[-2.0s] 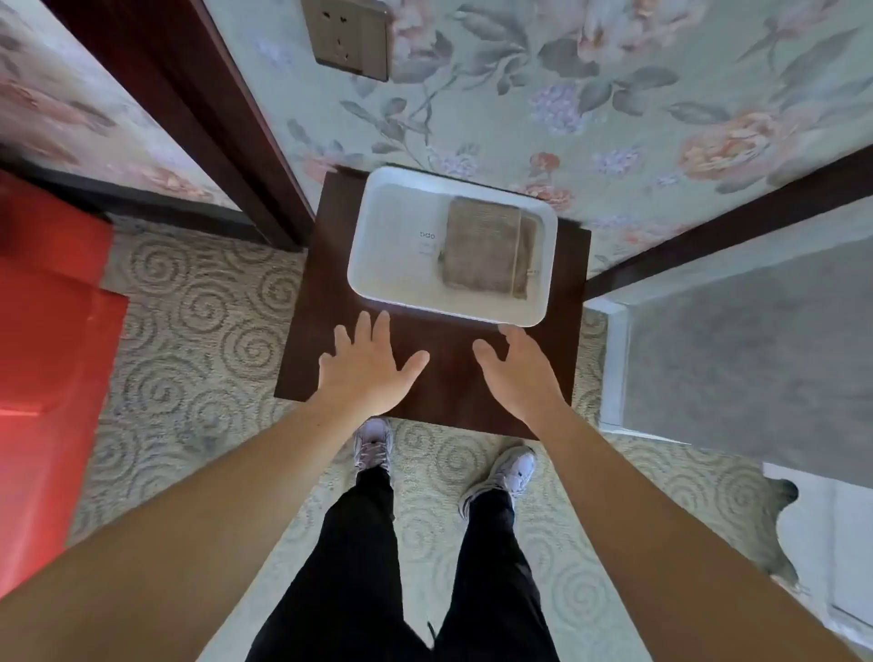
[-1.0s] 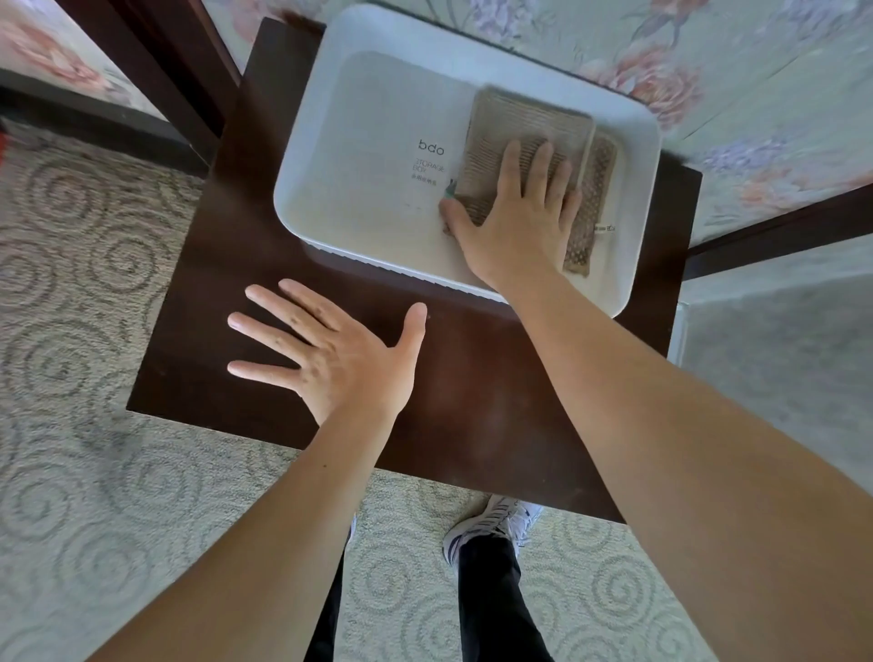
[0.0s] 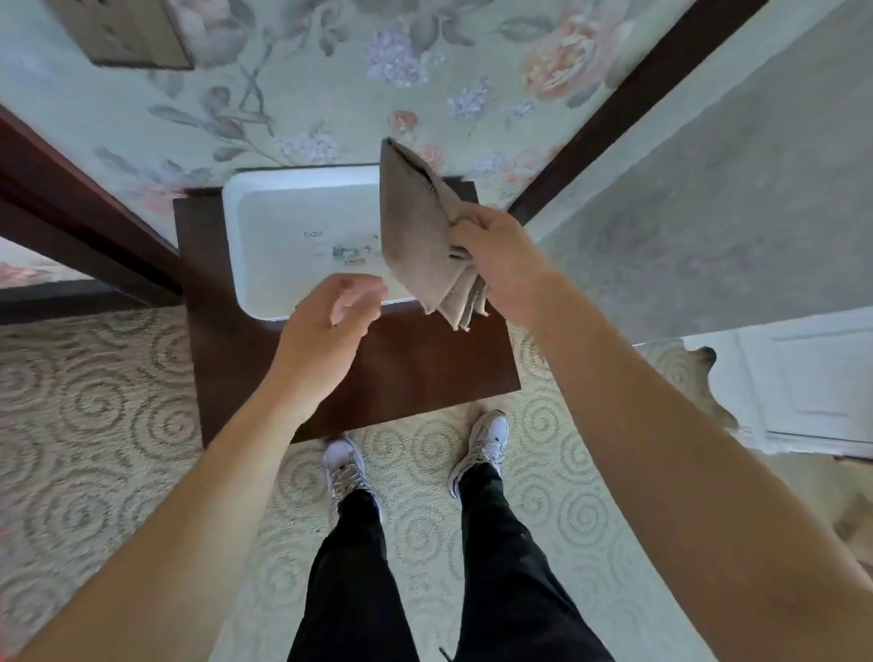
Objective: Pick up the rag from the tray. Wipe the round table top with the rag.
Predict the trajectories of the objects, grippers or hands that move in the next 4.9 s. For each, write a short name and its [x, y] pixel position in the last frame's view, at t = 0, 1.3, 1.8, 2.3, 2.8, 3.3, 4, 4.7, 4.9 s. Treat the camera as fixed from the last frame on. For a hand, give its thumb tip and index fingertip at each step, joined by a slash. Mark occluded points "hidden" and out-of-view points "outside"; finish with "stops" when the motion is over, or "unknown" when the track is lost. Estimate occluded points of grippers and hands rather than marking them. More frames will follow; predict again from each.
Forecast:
brown ribbed rag: [428, 239] outside outside outside outside outside outside outside outside
left hand: [374, 296]/[388, 288] outside outside outside outside outside outside stops
right hand: [453, 235]/[436, 246] outside outside outside outside outside outside outside outside

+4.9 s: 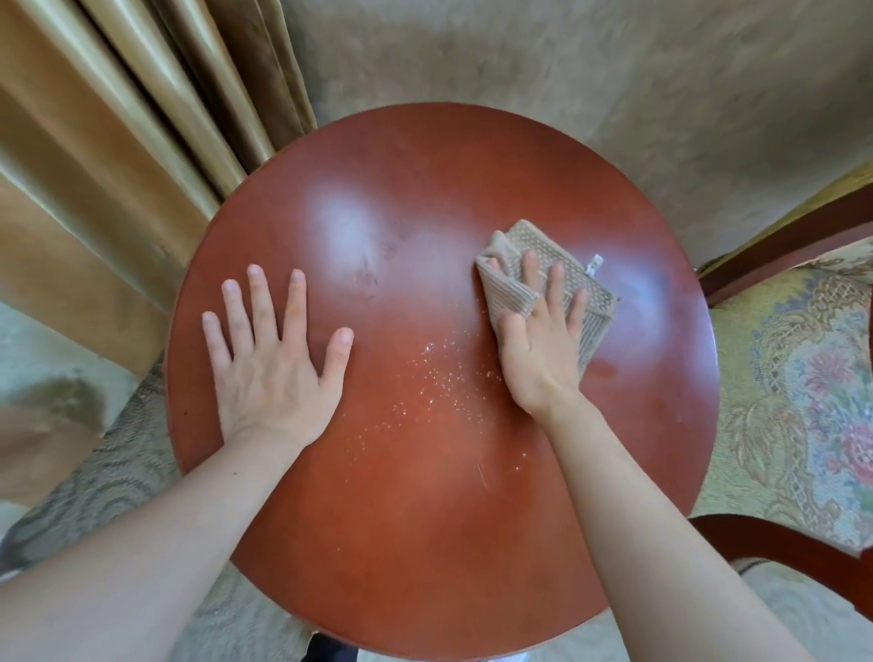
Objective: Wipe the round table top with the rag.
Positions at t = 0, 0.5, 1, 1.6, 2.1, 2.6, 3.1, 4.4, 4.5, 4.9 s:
brown ribbed rag: [546, 293] [445, 356] [418, 447] [501, 363] [493, 237] [472, 436] [453, 473] [596, 347] [591, 382] [474, 435]
left hand: [339, 327]/[287, 274] [325, 328]/[286, 275] [312, 328]/[288, 277] [321, 329]/[286, 277] [336, 326]/[287, 275] [335, 325]/[288, 276] [337, 327]/[288, 276] [330, 330]/[288, 276] [330, 329]/[289, 278] [313, 327]/[287, 277]
right hand: [510, 311]/[503, 253] [394, 385]/[388, 321] [366, 505]/[358, 427] [449, 389]/[456, 324] [451, 259]/[450, 209] [424, 484]/[415, 412] [377, 514]/[382, 450] [531, 353]/[565, 301] [523, 388]/[558, 334] [393, 454]/[429, 388]

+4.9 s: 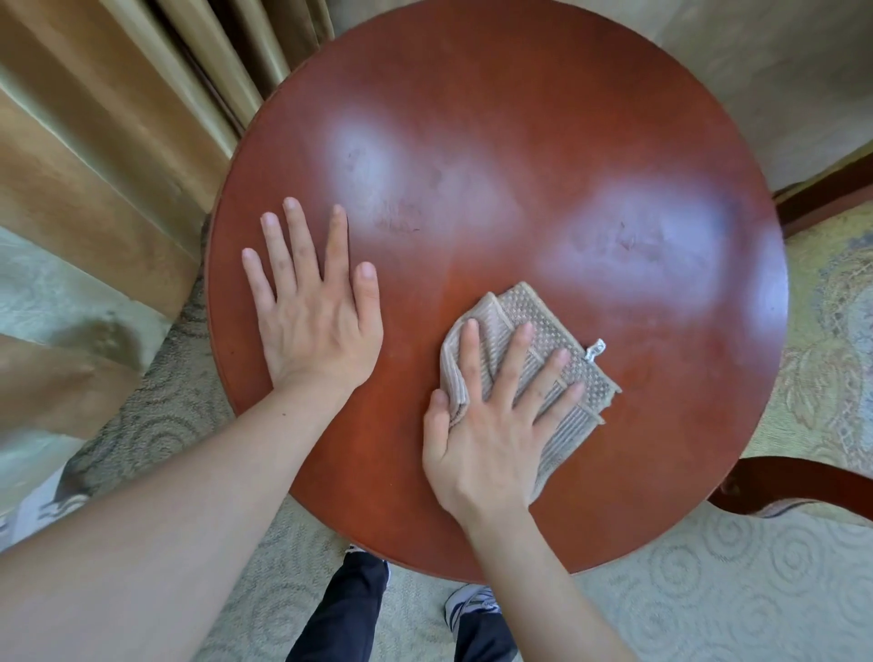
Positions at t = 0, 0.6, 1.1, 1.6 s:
brown ribbed rag: [525, 375] [503, 168] [459, 271] [472, 317]
left hand: [357, 261]/[324, 207] [345, 280]/[329, 207] stops
right hand: [440, 394]/[477, 328] [429, 176]/[452, 116] [384, 303]/[388, 239] [387, 347]/[411, 282]

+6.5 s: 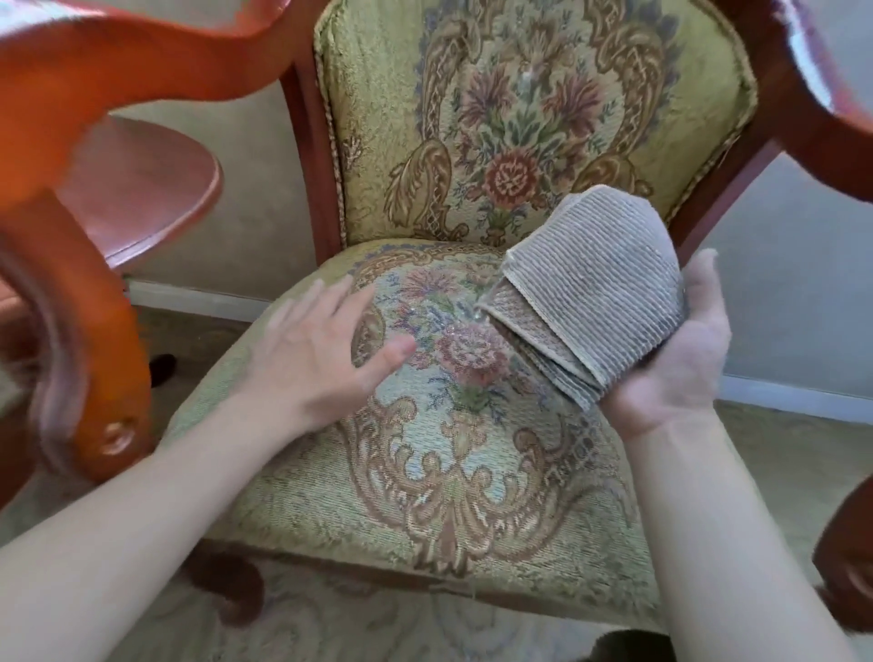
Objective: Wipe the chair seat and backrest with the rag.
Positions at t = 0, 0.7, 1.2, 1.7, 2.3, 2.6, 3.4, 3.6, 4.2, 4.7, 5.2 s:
brown ribbed rag: [589, 289] [577, 314] [465, 296] [422, 352] [553, 300] [542, 308] [528, 339] [637, 266] [550, 308] [511, 341] [613, 275]
left hand: [410, 335]/[375, 280] [415, 324]/[382, 276] [389, 307]/[362, 272] [376, 297]/[363, 275] [377, 296]/[365, 276] [387, 302]/[364, 276] [380, 299]/[364, 279] [382, 297]/[365, 279] [386, 299]/[366, 278] [387, 304]/[366, 281] [387, 306]/[365, 280]
right hand: [693, 259]/[609, 242] [517, 296]/[522, 287] [400, 295]/[396, 276] [442, 329]/[403, 310] [503, 284]/[505, 285] [487, 300]/[500, 291] [563, 306]/[532, 312] [709, 203]/[647, 215] [479, 299]/[486, 278] [437, 341]/[436, 318] [685, 188]/[644, 227]

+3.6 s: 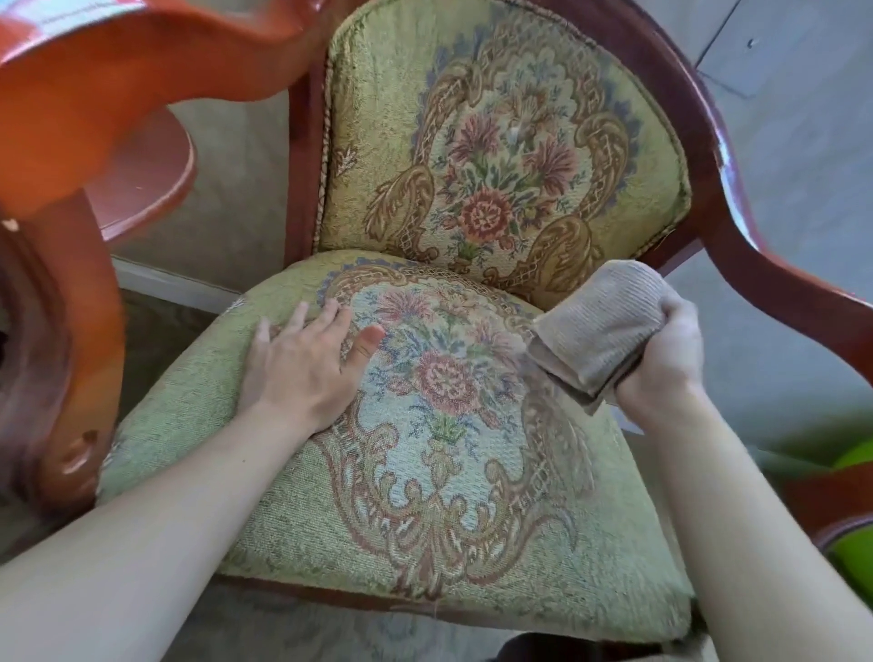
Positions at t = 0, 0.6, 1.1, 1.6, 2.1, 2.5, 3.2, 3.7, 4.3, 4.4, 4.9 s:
brown ribbed rag: [597, 330] [515, 349] [486, 380] [574, 332] [486, 339] [447, 352] [627, 239] [624, 146] [579, 111] [553, 115] [516, 161]
left hand: [379, 327]/[349, 298] [383, 329]/[349, 297] [385, 335]/[349, 300] [384, 336]/[349, 298] [387, 334]/[349, 297] [378, 338]/[351, 300] [414, 333]/[393, 261] [523, 124]/[509, 47] [485, 107]/[471, 4] [485, 112]/[470, 10] [475, 128]/[466, 21]
right hand: [660, 293]/[610, 290] [455, 333]/[459, 311] [422, 373]/[416, 347] [643, 276]/[602, 296] [430, 328]/[436, 315] [406, 349]/[405, 345] [748, 203]/[644, 186] [706, 123]/[650, 100] [531, 115]/[557, 84] [508, 126]/[534, 96] [513, 157]/[494, 143]

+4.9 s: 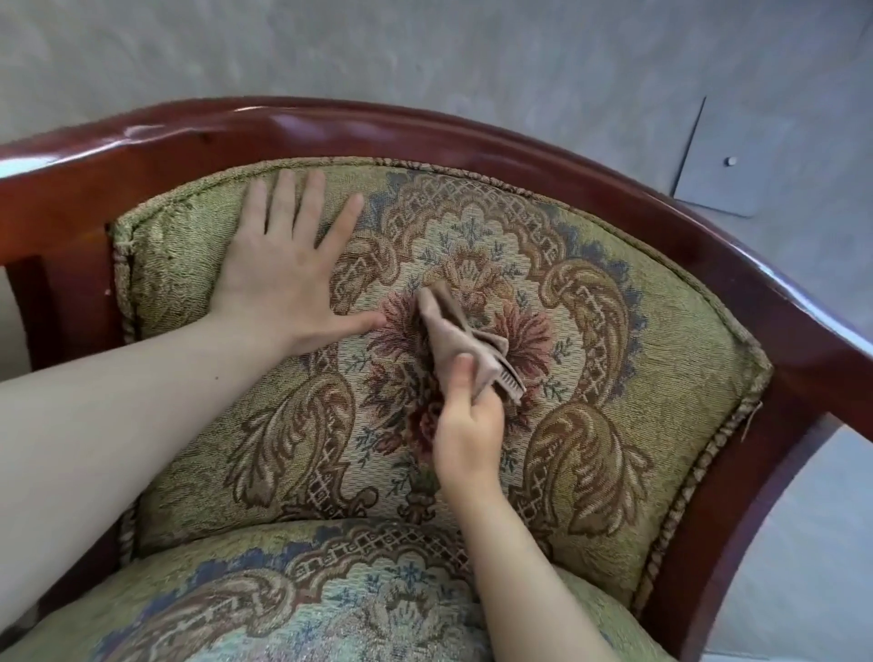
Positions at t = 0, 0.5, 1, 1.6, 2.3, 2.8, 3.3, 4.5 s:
brown ribbed rag: [468, 348] [685, 209] [466, 328] [532, 334] [485, 327] [501, 327] [603, 274] [592, 260]
right hand: [461, 344]/[427, 327] [649, 205]/[594, 202] [398, 319]/[417, 281] [614, 287]/[567, 287] [419, 331]/[453, 280] [524, 318]/[495, 319] [563, 224]/[608, 195] [576, 214]/[588, 206]

